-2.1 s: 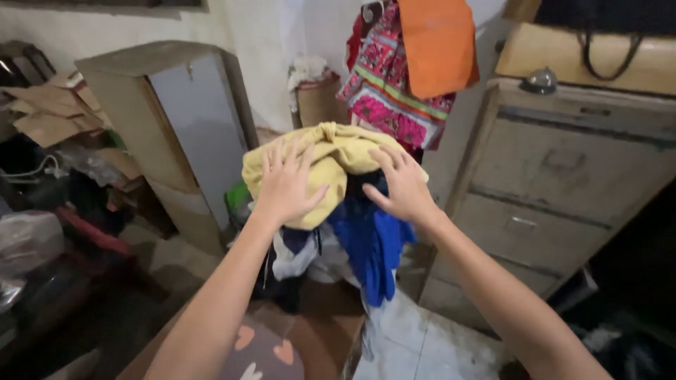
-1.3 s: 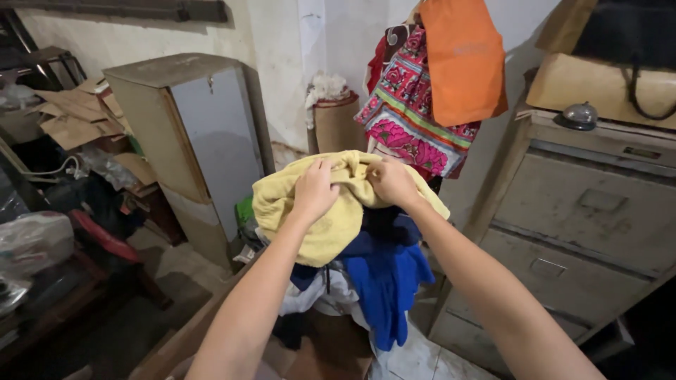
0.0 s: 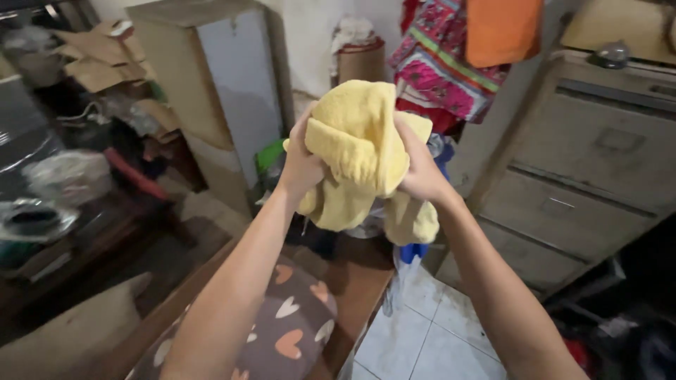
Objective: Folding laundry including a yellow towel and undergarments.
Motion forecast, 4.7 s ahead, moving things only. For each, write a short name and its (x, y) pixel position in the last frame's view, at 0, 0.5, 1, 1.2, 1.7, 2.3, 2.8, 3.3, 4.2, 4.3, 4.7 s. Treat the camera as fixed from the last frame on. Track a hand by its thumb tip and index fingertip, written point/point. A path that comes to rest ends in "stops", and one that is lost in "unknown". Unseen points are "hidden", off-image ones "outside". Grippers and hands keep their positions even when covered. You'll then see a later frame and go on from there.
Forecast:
yellow towel: (359, 156) (249, 250) (242, 331) (248, 359) (253, 361) outside outside outside outside (258, 356) (255, 379)
small black garment: hidden (279, 275) (279, 275) (279, 275) (279, 275) (287, 258) (336, 210) (430, 67) (386, 126) stops
left hand: (348, 142)/(339, 113) (199, 257)/(187, 221) (214, 368)/(178, 312) outside/(223, 331) (275, 364)/(255, 323) (303, 301)/(286, 276) (338, 231)/(331, 212) (426, 98)/(429, 71) (232, 317)/(208, 297) outside/(179, 367) outside
right hand: (374, 167)/(381, 112) (277, 215)/(267, 219) (259, 302)/(232, 283) (246, 349)/(226, 333) (314, 302)/(293, 259) (317, 294)/(285, 266) (344, 237)/(337, 219) (443, 101)/(435, 72) (282, 268)/(265, 246) (278, 320)/(261, 299) (267, 310)/(266, 302)

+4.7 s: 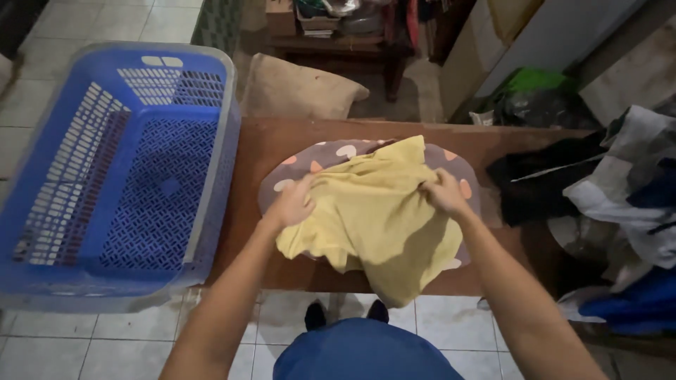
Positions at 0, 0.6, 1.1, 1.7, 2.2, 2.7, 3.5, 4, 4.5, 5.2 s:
yellow towel: (370, 216) (383, 193) (387, 180) (400, 154) (422, 138) (401, 161) (282, 335) outside outside outside
left hand: (314, 201)/(316, 177) (364, 157)/(365, 126) (416, 85)/(397, 76) (352, 75)/(365, 58) (286, 47)/(287, 27) (159, 79)/(169, 44) outside outside outside outside
right hand: (420, 186)/(424, 180) (408, 128)/(407, 121) (403, 120)/(412, 88) (496, 113)/(487, 91) (622, 81)/(611, 69) outside (607, 123)/(603, 109) (585, 132)/(583, 124) (264, 322)/(238, 304) outside

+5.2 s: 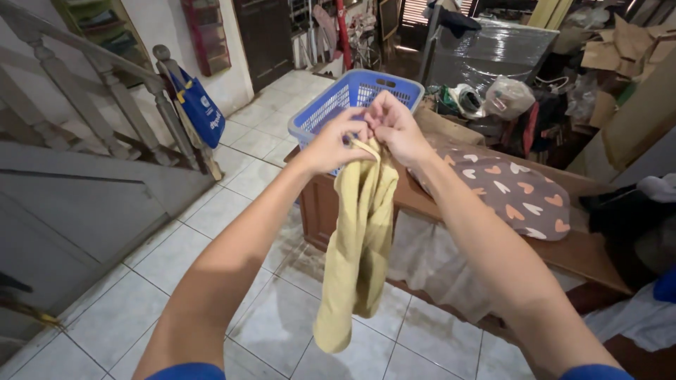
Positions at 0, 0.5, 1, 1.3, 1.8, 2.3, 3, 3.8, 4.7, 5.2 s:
yellow towel: (359, 243) (366, 250) (372, 237) (378, 218) (372, 246) (369, 207) (326, 212) (334, 231) (340, 233) (346, 191)
left hand: (373, 158)/(359, 146) (378, 145)/(360, 138) (379, 162)/(373, 147) (343, 153)/(344, 150) (392, 161)/(388, 151) (360, 81)/(353, 78) (221, 142)/(208, 139) (209, 148)/(198, 145) (202, 182)/(204, 175) (168, 112)/(154, 104)
right hand: (375, 134)/(379, 114) (379, 147)/(372, 130) (385, 151)/(385, 140) (411, 139)/(401, 133) (397, 145)/(391, 142) (417, 179)/(415, 155) (483, 166)/(473, 157) (490, 171)/(485, 174) (492, 162)/(497, 156) (565, 125)/(575, 121)

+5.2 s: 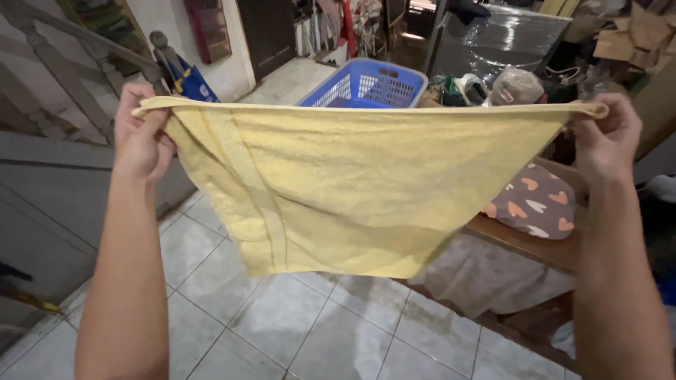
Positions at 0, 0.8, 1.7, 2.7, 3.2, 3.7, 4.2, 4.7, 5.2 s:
yellow towel: (349, 185) (380, 224) (358, 206) (377, 193) (399, 199) (445, 218) (508, 151) (532, 98) (529, 22)
left hand: (167, 104)/(153, 96) (381, 106)/(376, 98) (371, 105)/(365, 95) (310, 125)/(302, 118) (328, 124)/(328, 98) (400, 112)/(397, 105) (468, 49)/(463, 41) outside outside
right hand: (575, 117)/(586, 113) (405, 100)/(410, 95) (384, 170)/(372, 152) (456, 140)/(469, 135) (491, 136)/(507, 109) (557, 147)/(554, 139) (631, 78)/(638, 63) (672, 5)/outside outside

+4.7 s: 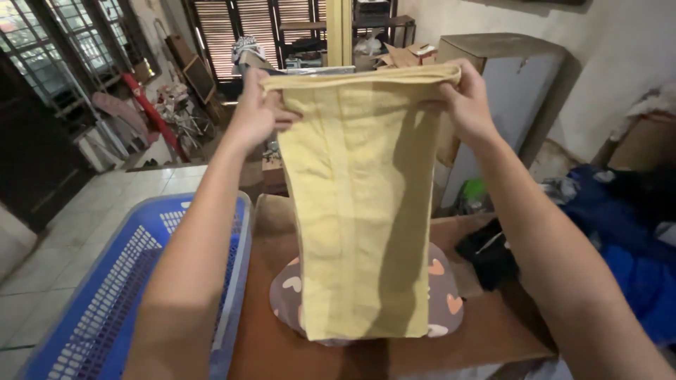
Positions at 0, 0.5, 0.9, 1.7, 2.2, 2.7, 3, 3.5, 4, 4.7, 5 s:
yellow towel: (364, 201) (321, 127) (347, 225) (350, 279) (348, 271) (356, 266) (359, 259) (360, 271) (351, 229) (344, 270) (353, 267)
left hand: (276, 89)/(274, 81) (247, 48)/(241, 39) (354, 189)/(351, 181) (294, 270)/(284, 261) (282, 268)/(255, 262) (277, 252)/(269, 247) (273, 262)/(268, 256) (287, 283)/(280, 292) (247, 242)/(244, 235) (253, 289)/(246, 288) (255, 273)/(262, 280)
right hand: (438, 85)/(437, 73) (412, 45)/(410, 39) (415, 160)/(413, 157) (440, 285)/(436, 282) (419, 283)/(423, 282) (437, 258)/(428, 260) (430, 242)/(420, 241) (437, 253)/(430, 255) (436, 220)/(428, 215) (425, 272)/(436, 267) (431, 256)/(437, 250)

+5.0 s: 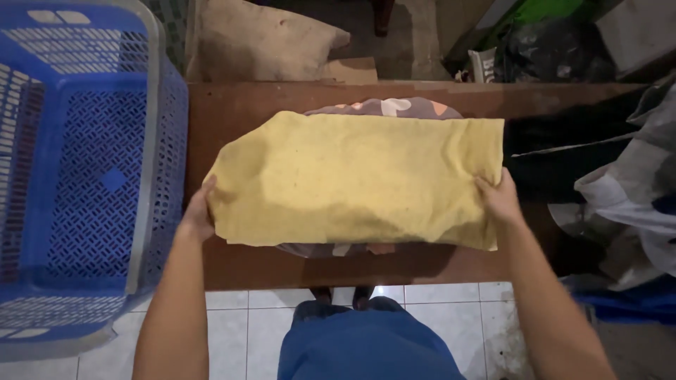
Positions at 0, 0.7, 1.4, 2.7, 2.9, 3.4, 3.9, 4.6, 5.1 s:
yellow towel: (359, 182) (364, 187) (363, 188) (286, 190) (286, 193) (320, 167) (360, 187) stops
left hand: (217, 182)/(230, 183) (244, 203)/(230, 195) (354, 217)/(349, 183) (239, 215)/(215, 212) (241, 223)/(238, 226) (247, 183)/(255, 164) (301, 215)/(296, 213) (320, 124)/(319, 118) (322, 121)/(320, 119)
right hand: (475, 179)/(484, 166) (481, 192)/(494, 184) (491, 202)/(489, 192) (336, 214)/(353, 204) (334, 216)/(337, 206) (397, 177)/(397, 151) (411, 222)/(426, 209) (417, 133)/(414, 127) (420, 128)/(426, 131)

